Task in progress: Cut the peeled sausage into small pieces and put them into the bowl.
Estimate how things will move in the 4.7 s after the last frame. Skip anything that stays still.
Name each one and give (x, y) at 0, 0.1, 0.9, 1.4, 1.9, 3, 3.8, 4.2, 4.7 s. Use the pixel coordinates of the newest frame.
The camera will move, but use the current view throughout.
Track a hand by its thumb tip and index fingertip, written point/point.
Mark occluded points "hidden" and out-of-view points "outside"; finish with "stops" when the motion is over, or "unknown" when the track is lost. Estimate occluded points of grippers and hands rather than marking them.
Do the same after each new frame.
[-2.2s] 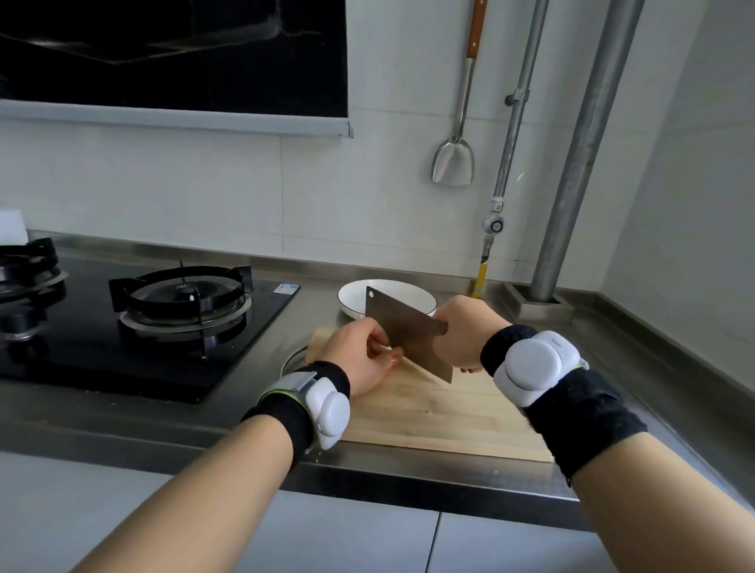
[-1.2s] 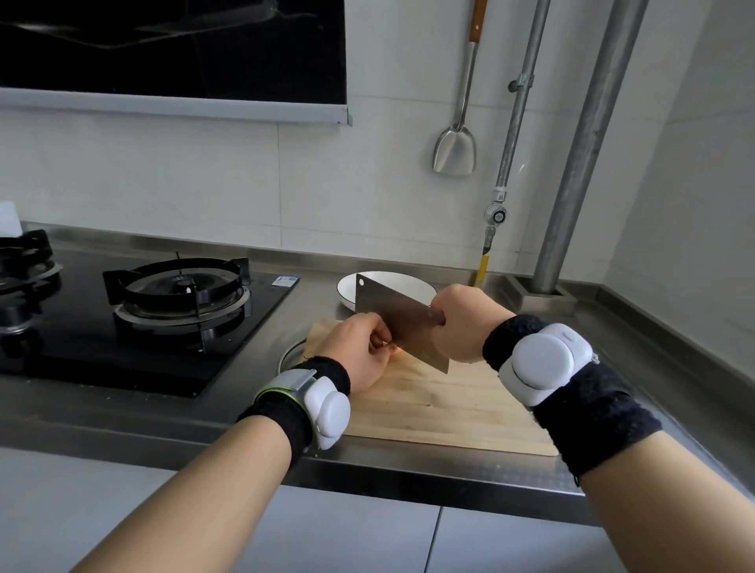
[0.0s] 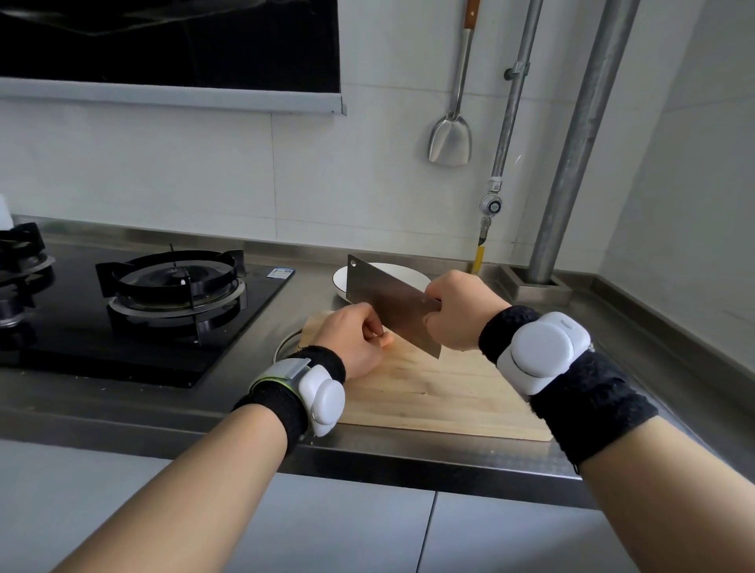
steel cleaver with black handle: (398, 305) (396, 305) (395, 316) (396, 320) (403, 305) (400, 321) (403, 314) (400, 314) (398, 318)
right hand: (440, 314)/(441, 322) (438, 313)/(439, 321) (436, 320)/(432, 326) (433, 327)/(426, 333) (443, 315)/(441, 325) (439, 327)/(433, 334) stops

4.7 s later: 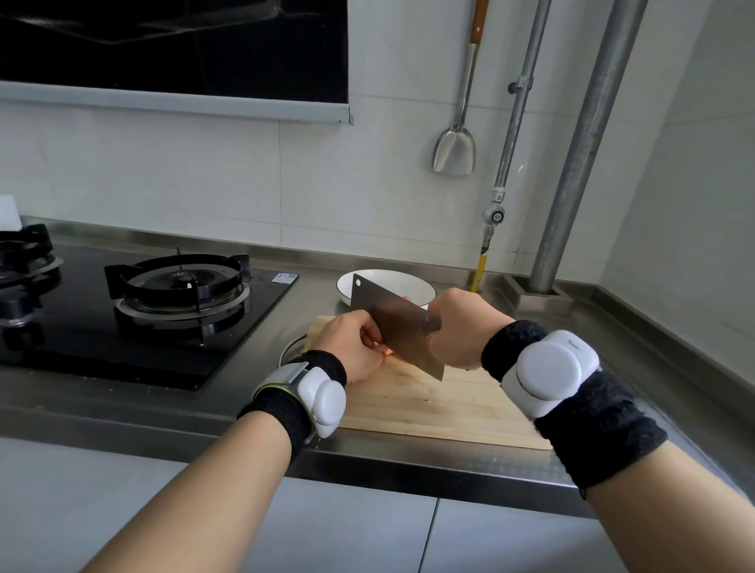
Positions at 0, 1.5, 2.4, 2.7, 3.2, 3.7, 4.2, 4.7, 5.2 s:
steel cleaver with black handle: (402, 325) (420, 335) (432, 327) (432, 326) (450, 333) (448, 305) (476, 364) (430, 367) (432, 339)
bunch of cut sausage pieces: (407, 355) (407, 355) (407, 355) (407, 355) (407, 355) (407, 355) (406, 357) (406, 359) (410, 333)
left hand: (387, 348)/(376, 343) (382, 349)/(380, 339) (401, 306)/(400, 298) (403, 313)/(395, 300) (445, 377)/(421, 356) (426, 383)/(420, 339) (430, 363)/(412, 328) (390, 276)/(426, 310) (418, 293)/(416, 293)
right hand: (439, 331)/(435, 336) (447, 360)/(440, 363) (449, 359)/(438, 358) (450, 357)/(439, 358) (453, 355)/(443, 358) (449, 323)/(435, 332) (494, 387)/(484, 388) (446, 390)/(440, 386) (443, 364)/(434, 361)

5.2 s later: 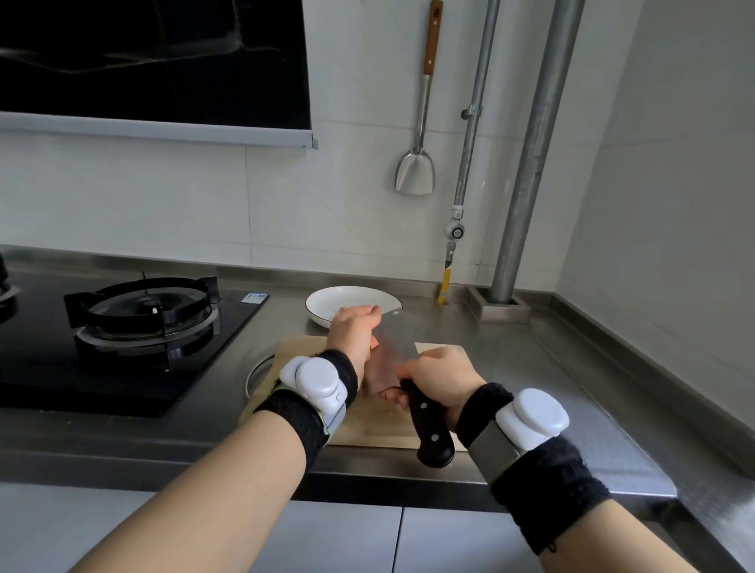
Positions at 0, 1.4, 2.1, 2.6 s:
steel cleaver with black handle: (392, 354) (391, 306) (392, 307) (418, 329)
bunch of cut sausage pieces: (372, 350) (356, 320) (348, 320) (348, 320)
left hand: (380, 310)/(379, 310) (348, 288)/(364, 283) (340, 290)/(358, 284) (326, 308)/(343, 302)
right hand: (402, 378)/(394, 376) (387, 322)/(386, 323) (394, 308)/(388, 323) (415, 355)/(408, 361)

